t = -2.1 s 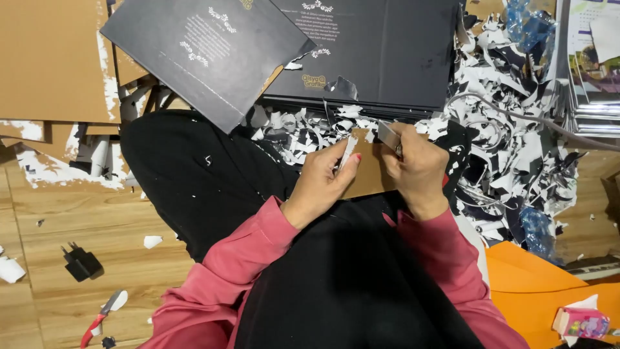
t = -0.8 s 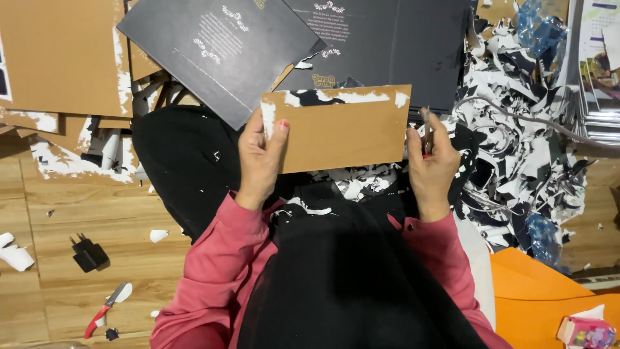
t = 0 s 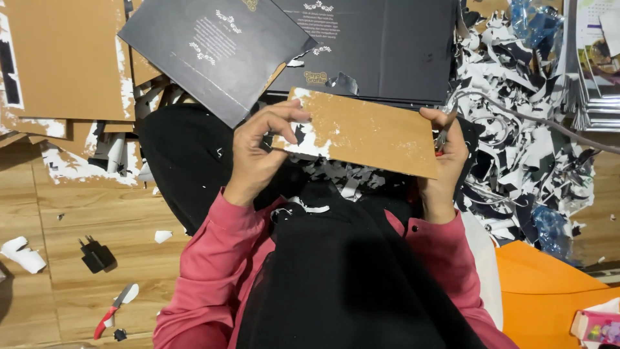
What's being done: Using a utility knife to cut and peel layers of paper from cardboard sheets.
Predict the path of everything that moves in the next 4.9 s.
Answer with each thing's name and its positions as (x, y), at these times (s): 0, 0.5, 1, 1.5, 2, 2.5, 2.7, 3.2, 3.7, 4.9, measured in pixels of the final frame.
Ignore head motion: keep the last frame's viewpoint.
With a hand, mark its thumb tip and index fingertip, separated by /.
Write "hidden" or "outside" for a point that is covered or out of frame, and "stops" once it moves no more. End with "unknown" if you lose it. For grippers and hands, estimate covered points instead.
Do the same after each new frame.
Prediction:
small brown cardboard piece: (360, 133) (361, 124) (324, 154) (326, 168) (339, 133) (351, 112) stops
red utility knife with long blade: (442, 142) (431, 129) (406, 172) (378, 167) (381, 142) (386, 133) (382, 130) (378, 128) hidden (381, 126)
left hand: (306, 140)/(294, 144) (312, 122)/(303, 123) (307, 82)/(312, 90) (350, 98)/(337, 111) (400, 83)/(369, 81) (370, 57)/(358, 16) (380, 61)/(378, 21) (379, 63)/(378, 22) (380, 65)/(381, 26) (379, 76)/(390, 38)
right hand: (405, 133)/(428, 109) (405, 130)/(412, 113) (425, 173)/(381, 144) (368, 166)/(357, 133) (383, 150)/(377, 122) (385, 135)/(384, 107) (381, 133)/(380, 105) (377, 131)/(372, 105) (391, 113)/(388, 88) (382, 131)/(380, 102)

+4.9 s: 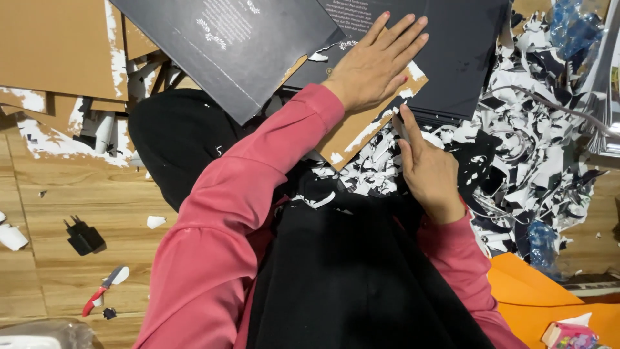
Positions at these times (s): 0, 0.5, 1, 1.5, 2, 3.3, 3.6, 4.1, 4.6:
red utility knife with long blade: (403, 134) (400, 124) (442, 113) (399, 135) (496, 80) (401, 119) (405, 131) (419, 107) (397, 130)
left hand: (409, 78)/(428, 36) (410, 77)/(428, 35) (410, 64)/(426, 14) (402, 63)/(416, 22) (403, 68)/(418, 26) (399, 57)/(411, 15) stops
right hand: (403, 140)/(405, 108) (401, 133)/(405, 107) (444, 119)/(448, 84) (401, 138)/(396, 108) (492, 89)/(511, 56) (405, 128)/(405, 102) (402, 138)/(410, 104) (419, 112)/(426, 87) (397, 136)/(403, 104)

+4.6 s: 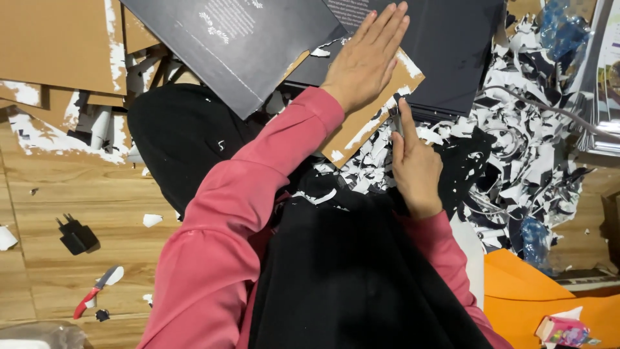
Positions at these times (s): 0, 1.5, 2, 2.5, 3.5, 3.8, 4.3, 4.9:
red utility knife with long blade: (397, 126) hidden (412, 130) (412, 118) (407, 118) (407, 125) (417, 113) (406, 119)
left hand: (399, 58)/(409, 17) (396, 65)/(410, 27) (400, 68)/(414, 29) (399, 68)/(414, 29) (399, 69)/(413, 29) (400, 71)/(414, 31) stops
right hand: (397, 132)/(402, 101) (422, 110)/(425, 82) (411, 138)/(417, 106) (413, 124)/(416, 93) (406, 123)/(413, 94) (406, 130)/(409, 99) (415, 119)/(418, 89) (404, 123)/(421, 90)

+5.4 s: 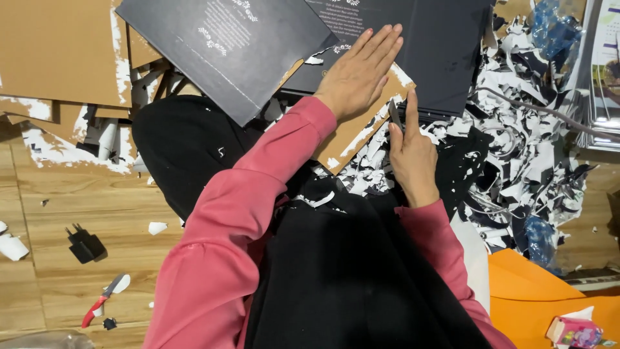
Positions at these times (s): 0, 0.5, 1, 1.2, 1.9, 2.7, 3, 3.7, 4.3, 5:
red utility knife with long blade: (396, 120) (394, 122) (397, 117) (396, 121) (399, 112) (393, 119) (393, 121) (416, 114) (375, 175) (380, 173)
left hand: (390, 77)/(402, 39) (390, 76)/(401, 38) (389, 77)/(400, 39) (389, 77)/(401, 39) (390, 77)/(403, 39) (389, 79)/(402, 41) (389, 78)/(402, 41) (390, 80)/(401, 42) (386, 78)/(398, 38) (391, 100)/(390, 97)
right hand: (395, 124)/(412, 91) (391, 125)/(413, 95) (395, 120)/(416, 87) (394, 127)/(414, 96) (399, 113)/(422, 83) (392, 124)/(413, 93) (391, 126)/(411, 93) (416, 114)/(445, 85) (351, 170)/(365, 180) (357, 166)/(364, 175)

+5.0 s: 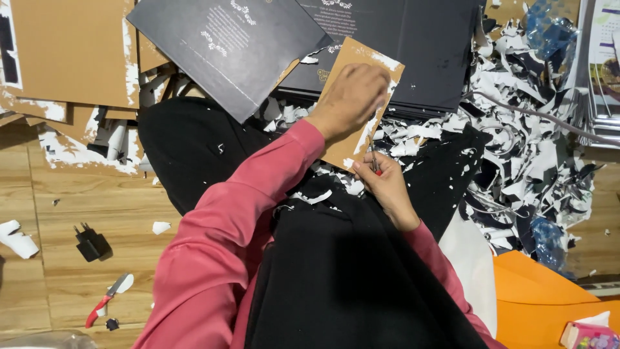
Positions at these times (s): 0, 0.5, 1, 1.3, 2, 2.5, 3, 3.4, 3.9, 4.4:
small brown cardboard piece: (358, 107) (360, 107) (355, 110) (356, 109) (358, 119) (356, 121) stops
red utility knife with long blade: (376, 168) (375, 168) (373, 169) (373, 168) (372, 175) (393, 132) (389, 125) (448, 89) (396, 125) (397, 130)
left hand: (385, 97)/(385, 94) (382, 83)/(377, 85) (375, 111)/(365, 122) (357, 100)/(371, 122) (367, 75)/(380, 48) (373, 85)/(384, 49) (373, 84)/(382, 50) (375, 86)/(384, 52) stops
right hand: (353, 162)/(361, 170) (352, 162)/(361, 170) (352, 163)/(361, 171) (352, 161)/(361, 171) (352, 168)/(362, 176) (393, 136)/(393, 106) (390, 132)/(393, 104) (448, 95)/(454, 64) (397, 131)/(397, 104) (398, 136)/(395, 105)

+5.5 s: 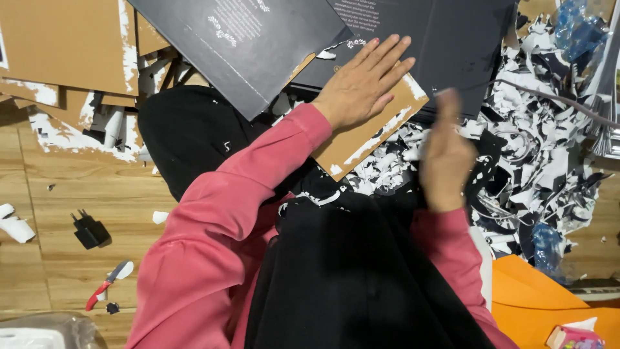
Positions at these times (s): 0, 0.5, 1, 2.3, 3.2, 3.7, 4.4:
small brown cardboard piece: (368, 124) (373, 124) (376, 124) (373, 156) (383, 153) (352, 185) (352, 187)
red utility knife with long blade: (436, 121) (398, 170) (431, 142) (430, 172) (437, 152) (403, 155) (416, 162)
left hand: (395, 96)/(414, 58) (401, 95)/(419, 55) (381, 98)/(371, 58) (369, 127)/(367, 119) (378, 143)/(370, 134) (355, 146)/(365, 145) (356, 150)/(368, 141)
right hand: (444, 125)/(450, 94) (392, 174)/(395, 141) (414, 123)/(410, 128) (424, 135)/(421, 138) (422, 134)/(421, 140) (395, 127)/(390, 131) (390, 137)/(392, 133)

